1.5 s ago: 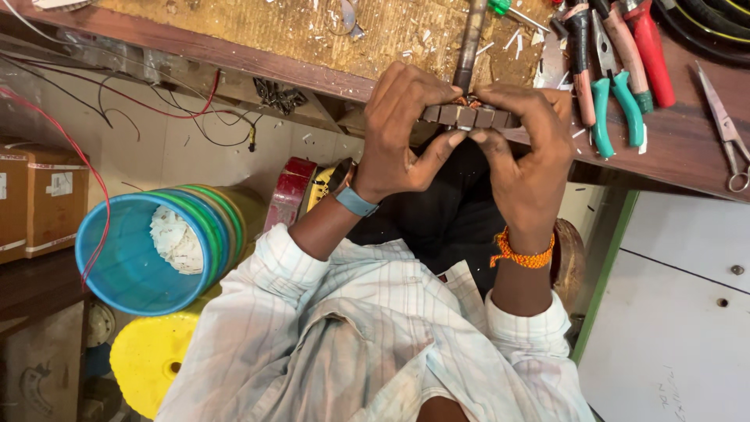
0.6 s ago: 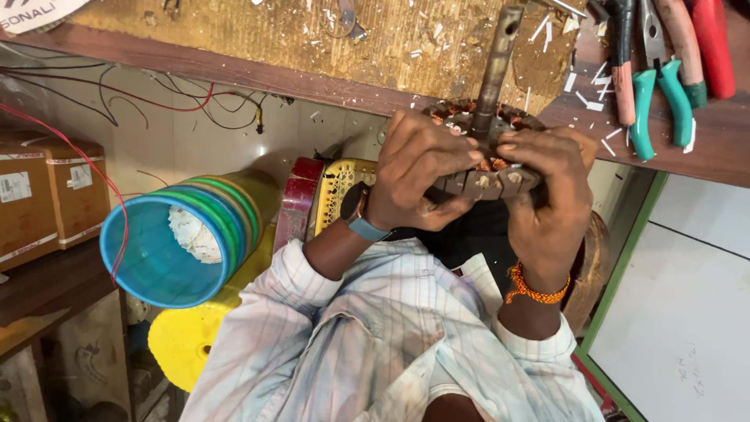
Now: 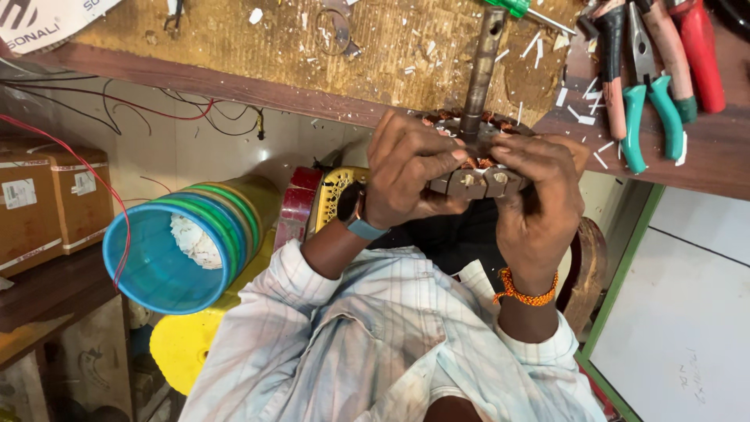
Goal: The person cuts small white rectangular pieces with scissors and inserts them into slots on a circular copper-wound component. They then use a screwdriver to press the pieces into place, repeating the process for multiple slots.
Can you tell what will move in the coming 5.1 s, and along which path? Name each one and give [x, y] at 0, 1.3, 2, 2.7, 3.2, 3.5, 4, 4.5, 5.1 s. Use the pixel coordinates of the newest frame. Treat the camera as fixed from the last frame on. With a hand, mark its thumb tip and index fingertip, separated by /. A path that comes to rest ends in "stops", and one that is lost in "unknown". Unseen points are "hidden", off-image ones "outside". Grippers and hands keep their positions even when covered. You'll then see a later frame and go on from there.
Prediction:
copper-wound stator with shaft: [473, 155] [475, 135] [472, 145] [464, 142] [482, 122] [477, 134] [470, 137] [489, 138] [492, 123]
green-handled screwdriver: [520, 9] [612, 193] [597, 177] [587, 206] [684, 141] [644, 138] [607, 149] [587, 170] [544, 5]
left hand: [479, 201]/[456, 155] [463, 141]/[467, 100] [473, 157]/[480, 103] [473, 147]/[474, 109] [449, 121]/[460, 82] [447, 129]/[465, 91] [461, 145]/[481, 95] [463, 137]/[496, 100] [474, 127]/[495, 76]
right hand: [494, 172]/[504, 151] [592, 176]/[741, 145] [564, 158]/[682, 155] [561, 182]/[689, 186] [668, 154]/outside [630, 149]/outside [574, 147]/[708, 119] [559, 158]/[655, 149] [598, 17]/outside

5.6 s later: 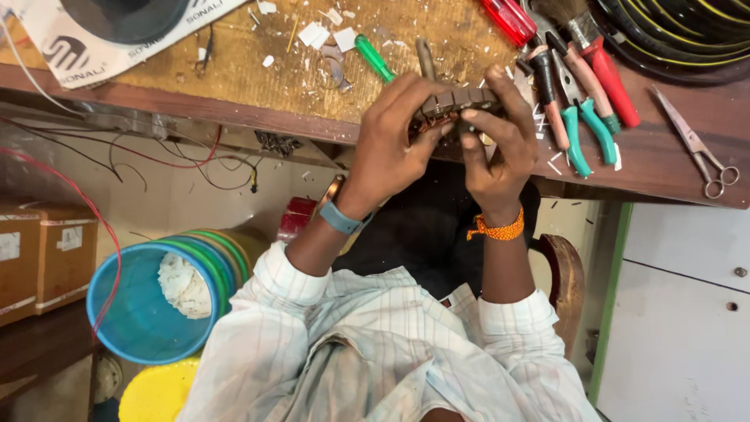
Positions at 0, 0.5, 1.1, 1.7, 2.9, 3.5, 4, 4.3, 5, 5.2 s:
copper-wound stator with shaft: [455, 105] [466, 91] [470, 100] [475, 88] stops
metal scissors: [693, 142] [693, 142] [693, 142] [693, 142] [724, 191] [703, 175] [668, 283] [556, 271] [508, 259] [500, 258]
small white paper piece: hidden hidden hidden hidden hidden hidden [472, 182] [510, 220] [482, 219] [475, 216]
left hand: [444, 125]/[447, 91] [455, 108]/[470, 61] [445, 112]/[476, 80] outside/[336, 6] [253, 59]/[250, 48] [273, 88]/[266, 76] [462, 178]/[469, 171] [508, 214]/[509, 208] [484, 208]/[479, 212] [477, 204]/[472, 209]
right hand: [465, 130]/[469, 111] [493, 113]/[484, 106] [486, 129]/[485, 119] [673, 222]/[662, 213] [700, 192]/[708, 184] [671, 197]/[662, 201] [573, 268]/[577, 254] [481, 322]/[470, 266] [477, 313]/[456, 281] [472, 309]/[457, 285]

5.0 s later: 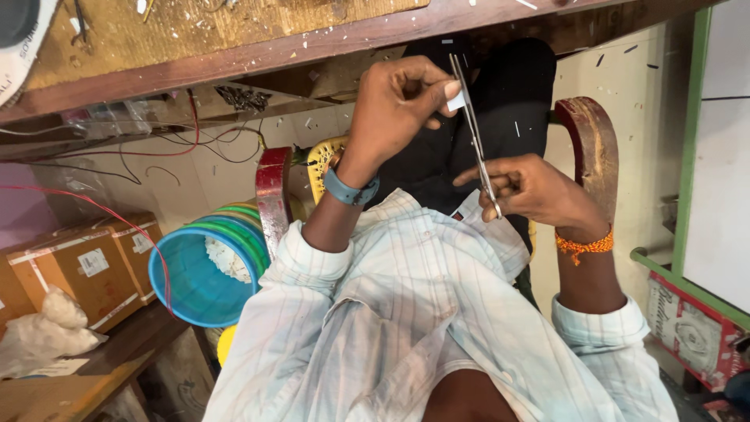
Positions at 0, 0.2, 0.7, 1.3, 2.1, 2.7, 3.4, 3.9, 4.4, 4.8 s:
metal scissors: [475, 138] [469, 140] [619, 103] [558, 111] [510, 112] [441, 146] [447, 145] [506, 124] [445, 144] [444, 147]
small white paper piece: [456, 98] [448, 98] [458, 113] [474, 150] [451, 127] [422, 110] [416, 108] [422, 92] [419, 104] [413, 104]
left hand: [453, 83]/[452, 91] [445, 81]/[443, 90] [457, 121]/[463, 78] [463, 148]/[463, 140] [443, 119]/[448, 110] [416, 99]/[416, 101] [410, 88]/[415, 88] [418, 98]/[412, 72] [410, 96]/[413, 95] [404, 95]/[408, 98]
right hand: [490, 214]/[460, 184] [485, 210]/[463, 188] [502, 158]/[517, 99] [470, 151]/[487, 124] [465, 183]/[461, 141] [457, 234]/[431, 192] [460, 216]/[455, 203] [453, 211]/[450, 153] [450, 227]/[438, 199] [449, 224]/[441, 200]

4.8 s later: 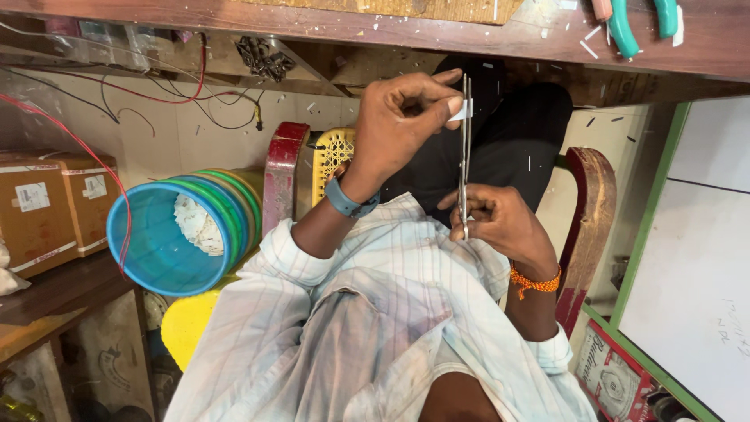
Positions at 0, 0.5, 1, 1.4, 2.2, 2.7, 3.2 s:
metal scissors: [465, 158] [720, 137] outside stops
small white paper piece: [461, 109] [437, 92] [441, 125] [454, 113] [476, 112] [488, 117] [494, 123]
left hand: [456, 99]/[458, 102] [425, 89]/[429, 89] [434, 120]/[441, 110] [448, 111]/[445, 113] [466, 114]/[468, 104] [480, 120]/[484, 104] [482, 126]/[484, 117]
right hand: [452, 232]/[447, 208] [653, 177]/[671, 150] outside [461, 116]/[466, 98] [483, 114]/[485, 107] [487, 122]/[503, 103] [496, 120]/[510, 122]

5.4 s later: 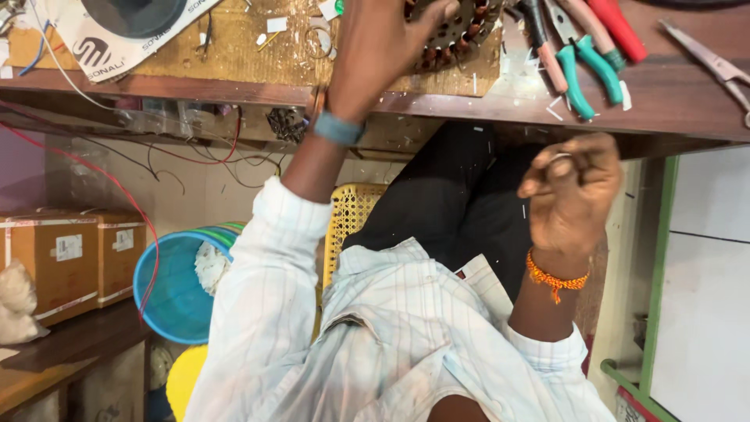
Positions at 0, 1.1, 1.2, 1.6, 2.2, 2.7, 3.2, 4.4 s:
copper-wound stator with shaft: [450, 26] [456, 27] [455, 25] [451, 24] [452, 47] [457, 38] [458, 28] [456, 42]
small white paper piece: [561, 156] [464, 39] [460, 37] [459, 30] [446, 56] [447, 52] [438, 43] [447, 55]
left hand: [451, 16]/outside [442, 42]/[448, 3] [444, 38]/[446, 1] [452, 50]/outside [437, 70]/outside [448, 63]/outside [439, 59]/outside [433, 71]/outside
right hand: [559, 158]/[570, 153] [481, 42]/[477, 31] [482, 42]/[475, 29] [470, 35]/[473, 27] [468, 52]/[462, 53] [472, 52]/[454, 51] [444, 43]/[439, 43] [428, 62]/[461, 31]

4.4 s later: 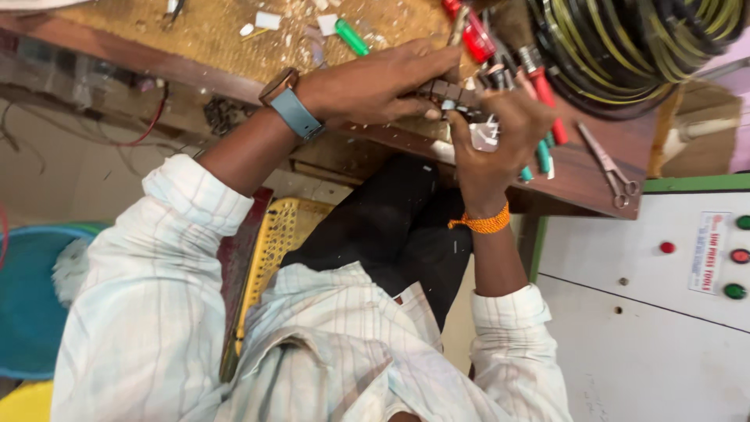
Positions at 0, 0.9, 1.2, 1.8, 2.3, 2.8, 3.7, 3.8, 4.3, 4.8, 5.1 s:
copper-wound stator with shaft: [454, 96] [430, 105] [434, 105] [432, 107] [437, 106] [434, 108] [435, 115] stops
small white paper piece: [448, 104] [429, 113] [431, 114] [431, 117] [438, 117] [433, 118] [439, 126] hidden hidden hidden hidden
left hand: [432, 114]/[462, 46] [424, 114]/[411, 80] [425, 114]/[412, 80] [422, 115]/[412, 85] [419, 136]/[421, 84] [428, 121]/[422, 82] [441, 126]/[427, 93] [442, 127]/[426, 94] [441, 135]/[426, 104] [433, 140]/[419, 110] [430, 146]/[419, 117]
right hand: [447, 106]/[482, 90] [429, 115]/[446, 93] [433, 112]/[446, 96] [434, 120]/[452, 85] [446, 123]/[450, 90] [437, 129]/[451, 91] [442, 123]/[455, 94] [444, 126]/[457, 96] [454, 137]/[455, 103] [447, 132]/[447, 110] [440, 132]/[447, 118]

